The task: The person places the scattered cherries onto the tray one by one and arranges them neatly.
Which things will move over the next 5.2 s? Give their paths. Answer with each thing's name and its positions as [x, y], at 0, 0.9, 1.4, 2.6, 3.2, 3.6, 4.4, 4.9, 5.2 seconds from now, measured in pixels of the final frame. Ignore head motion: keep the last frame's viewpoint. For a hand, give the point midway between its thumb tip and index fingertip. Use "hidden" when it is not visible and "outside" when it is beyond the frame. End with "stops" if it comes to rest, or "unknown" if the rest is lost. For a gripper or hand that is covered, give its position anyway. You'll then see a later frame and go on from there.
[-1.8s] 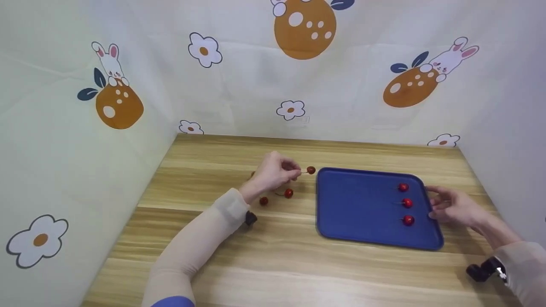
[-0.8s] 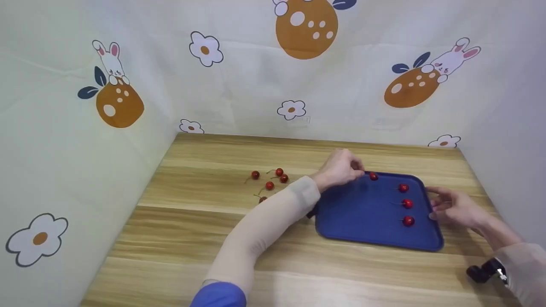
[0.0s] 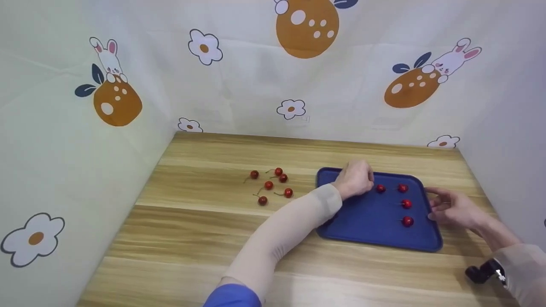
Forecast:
left hand: [368, 187] [365, 187] [362, 189] [328, 175] [294, 177] [273, 172] [247, 180] [249, 181] [251, 179]

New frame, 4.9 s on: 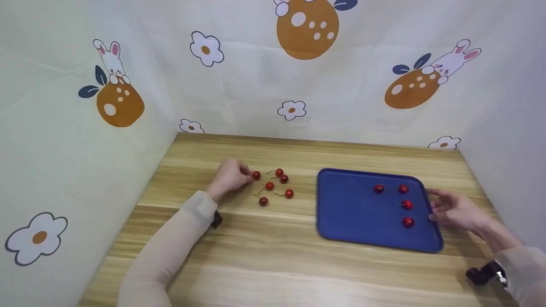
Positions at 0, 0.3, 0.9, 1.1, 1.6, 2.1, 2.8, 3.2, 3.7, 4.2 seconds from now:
red cherry with stem: [256, 175] [258, 172] [276, 171] [287, 172] [313, 177] [341, 184] [375, 194] [382, 202] stops
left hand: [250, 181] [252, 179] [270, 179] [279, 180] [303, 182] [331, 188] [364, 196] [370, 202] stops

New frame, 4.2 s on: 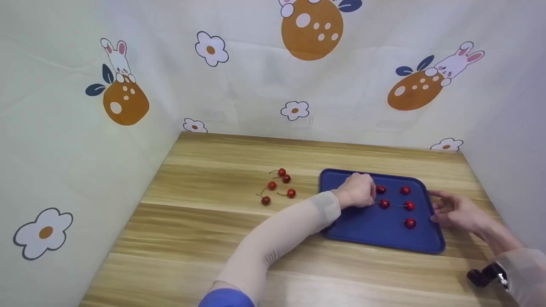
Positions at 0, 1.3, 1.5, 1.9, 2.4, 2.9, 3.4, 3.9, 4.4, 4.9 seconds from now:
red cherry with stem: [282, 172] [282, 172] [282, 172] [282, 172] [282, 172] [282, 172] [281, 171] [283, 166] [292, 167] [311, 173]
left hand: [369, 203] [338, 187] [330, 182] [301, 170] [272, 168] [272, 173] [272, 174] [273, 170] [282, 171] [301, 176]

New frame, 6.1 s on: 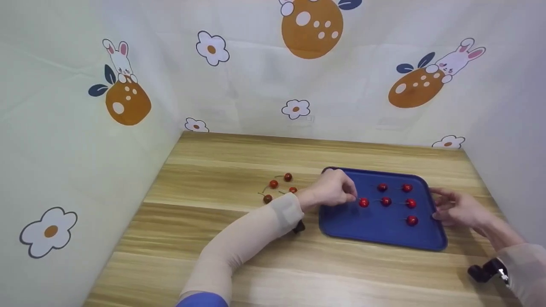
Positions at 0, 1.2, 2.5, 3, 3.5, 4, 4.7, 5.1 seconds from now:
red cherry with stem: [363, 202] [384, 218] stops
left hand: [352, 202] [369, 217] [369, 218] [347, 199] [312, 183] [280, 183] [265, 190] [264, 191]

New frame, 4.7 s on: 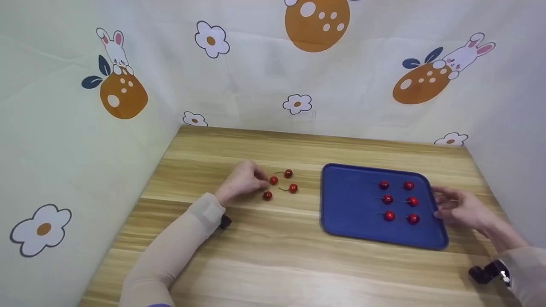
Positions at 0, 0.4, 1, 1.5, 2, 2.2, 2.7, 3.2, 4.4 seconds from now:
red cherry with stem: [273, 180] [273, 180] [275, 180] [280, 175] [302, 174] [312, 176] [333, 175] [349, 174] [361, 182]
left hand: [265, 187] [264, 188] [265, 186] [272, 183] [292, 181] [301, 181] [320, 180] [336, 178] [348, 182]

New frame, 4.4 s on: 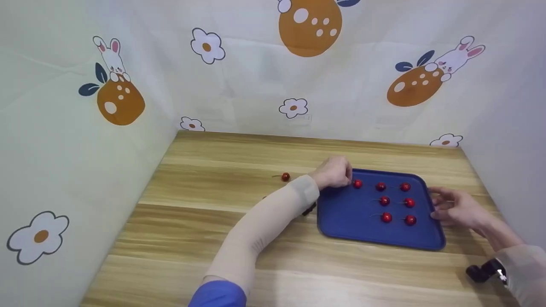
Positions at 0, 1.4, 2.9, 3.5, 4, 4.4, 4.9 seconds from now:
red cherry with stem: [266, 200] [266, 200] [266, 200] [266, 200] [268, 203] [271, 197] [287, 189]
left hand: [345, 184] [338, 176] [263, 195] [255, 211] [257, 204] [259, 197] [275, 190]

